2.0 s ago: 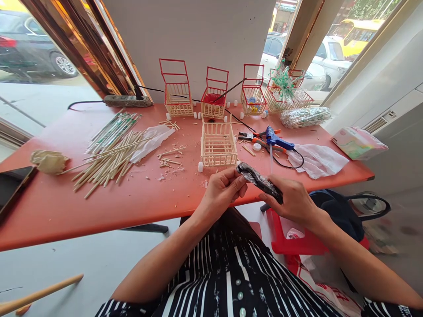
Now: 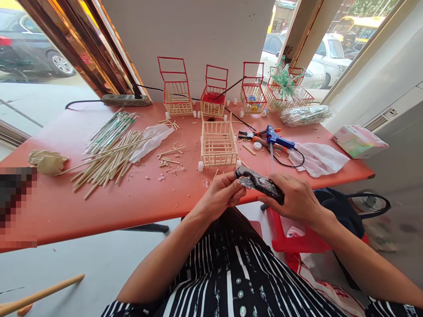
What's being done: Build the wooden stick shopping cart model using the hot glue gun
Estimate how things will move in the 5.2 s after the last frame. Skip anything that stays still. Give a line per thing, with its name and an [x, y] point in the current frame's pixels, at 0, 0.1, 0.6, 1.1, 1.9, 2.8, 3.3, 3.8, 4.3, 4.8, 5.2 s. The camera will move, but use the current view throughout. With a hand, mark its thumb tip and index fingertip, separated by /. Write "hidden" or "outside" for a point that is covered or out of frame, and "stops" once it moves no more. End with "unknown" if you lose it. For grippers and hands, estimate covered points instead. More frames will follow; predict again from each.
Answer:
black cutting pliers: [260, 184] [261, 184] [260, 186] [262, 178] [259, 182] [326, 136] [315, 140] [317, 145] stops
thin wooden stick: hidden hidden hidden [244, 179] [238, 176] [221, 172] [213, 172] [189, 165] [182, 162] [181, 166] [183, 167]
left hand: [250, 178]/[242, 188] [250, 180]/[242, 188] [249, 181]/[244, 189] [250, 176]/[245, 190] [247, 175]/[243, 187] [223, 172]/[224, 182] [214, 171]/[215, 181] [194, 168]/[194, 172] [187, 167]/[184, 168] [186, 170]/[185, 171] [188, 171]/[187, 173]
right hand: [257, 195]/[264, 184] [257, 196]/[264, 185] [258, 196]/[265, 192] [259, 190]/[269, 196] [255, 193]/[269, 196] [308, 134]/[324, 142] [302, 141]/[318, 147] [337, 135]/[326, 140] [297, 162]/[290, 160] [250, 168]/[251, 170] [285, 151]/[283, 146]

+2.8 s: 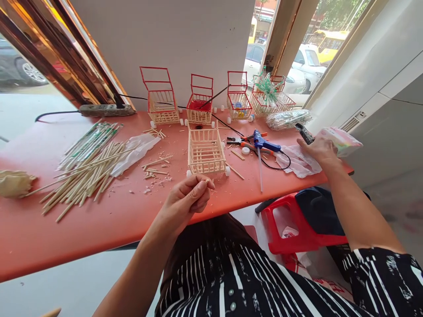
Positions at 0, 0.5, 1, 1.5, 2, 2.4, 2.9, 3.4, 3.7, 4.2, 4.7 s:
black cutting pliers: [308, 137] [299, 142] [300, 146] stops
blue hot glue gun: [262, 143] [262, 143] [262, 143] [262, 143] [262, 143] [262, 143] [260, 140] [262, 138] [277, 126] [253, 123] [233, 143]
thin wooden stick: [208, 180] [201, 181] [175, 176] [167, 173] [166, 177] [169, 178] [172, 180] [170, 180] [170, 179] [181, 141] [195, 141]
left hand: [210, 181]/[212, 190] [200, 180]/[203, 189] [179, 179]/[180, 182] [172, 178]/[170, 178] [171, 181]/[171, 182] [174, 182]/[173, 183] [175, 183]/[176, 185] [175, 183]/[174, 185] [175, 182]/[175, 185] [186, 146]/[182, 147] [198, 143]/[197, 144]
right hand: [292, 136]/[308, 143] [287, 143]/[302, 148] [317, 137]/[308, 141] [283, 164]/[277, 162] [240, 173]/[240, 174] [272, 154]/[270, 149] [266, 145]/[267, 142] [267, 144]/[269, 134] [275, 133]/[275, 131] [256, 139]/[253, 142] [245, 159]/[240, 165]

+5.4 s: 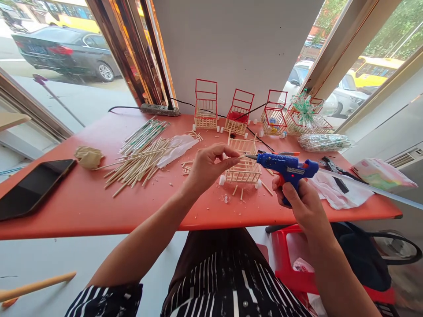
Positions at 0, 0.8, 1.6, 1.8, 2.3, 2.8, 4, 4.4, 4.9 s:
blue hot glue gun: [287, 168] [286, 169] [286, 169] [286, 170] [286, 169] [283, 173] [288, 177] stops
thin wooden stick: [236, 157] [235, 158] [235, 159] [235, 159] [234, 159] [225, 147] [231, 151] stops
left hand: [241, 159]/[238, 159] [240, 160]/[239, 160] [241, 160]/[239, 162] [241, 160]/[238, 161] [243, 161]/[236, 160] [226, 136]/[216, 142] [217, 149]/[219, 143] [217, 149]/[220, 137] [217, 148]/[221, 138]
right hand: [282, 181]/[273, 187] [281, 184]/[273, 187] [282, 183]/[274, 188] [281, 184]/[275, 189] [280, 181]/[273, 184] [275, 185]/[270, 192] [279, 191]/[271, 192] stops

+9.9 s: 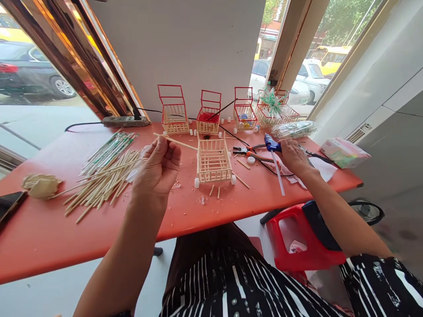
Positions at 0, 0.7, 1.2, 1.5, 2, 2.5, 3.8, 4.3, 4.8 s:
blue hot glue gun: [272, 145] [254, 141] stops
thin wooden stick: [176, 142] [201, 133] [208, 137] [208, 135] [202, 129] [203, 130] [201, 131] [202, 131] [213, 129]
left hand: [166, 134]/[160, 139] [198, 121]/[192, 127] [207, 124]/[202, 131] [211, 129]/[207, 133] [196, 134]/[195, 131] [199, 134]/[198, 133] [200, 134]/[199, 134] [199, 134]/[199, 133] [207, 122]/[209, 126]
right hand: [276, 151]/[276, 146] [261, 128]/[258, 128] [205, 135]/[209, 137] [202, 137]/[212, 139] [213, 131]/[214, 132] [211, 130]/[212, 133] [209, 129]/[207, 132] [209, 127]/[210, 131] [234, 124]/[231, 126]

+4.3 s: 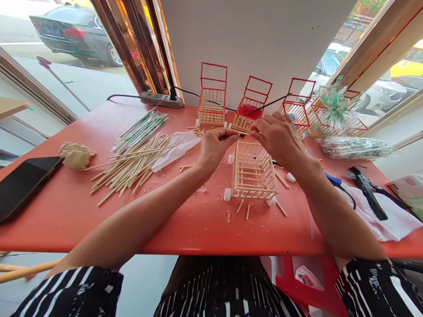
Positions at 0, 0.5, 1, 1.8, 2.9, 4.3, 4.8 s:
thin wooden stick: [243, 133] [262, 136] [266, 139] stops
left hand: [239, 136]/[239, 134] [257, 126]/[257, 130] [262, 135]/[256, 146] [257, 135]/[254, 146] [257, 135]/[254, 143] [253, 134]/[255, 144] [253, 133]/[253, 144]
right hand: [254, 129]/[252, 134] [285, 132]/[280, 133] [268, 148]/[266, 147] [267, 147]/[267, 150] stops

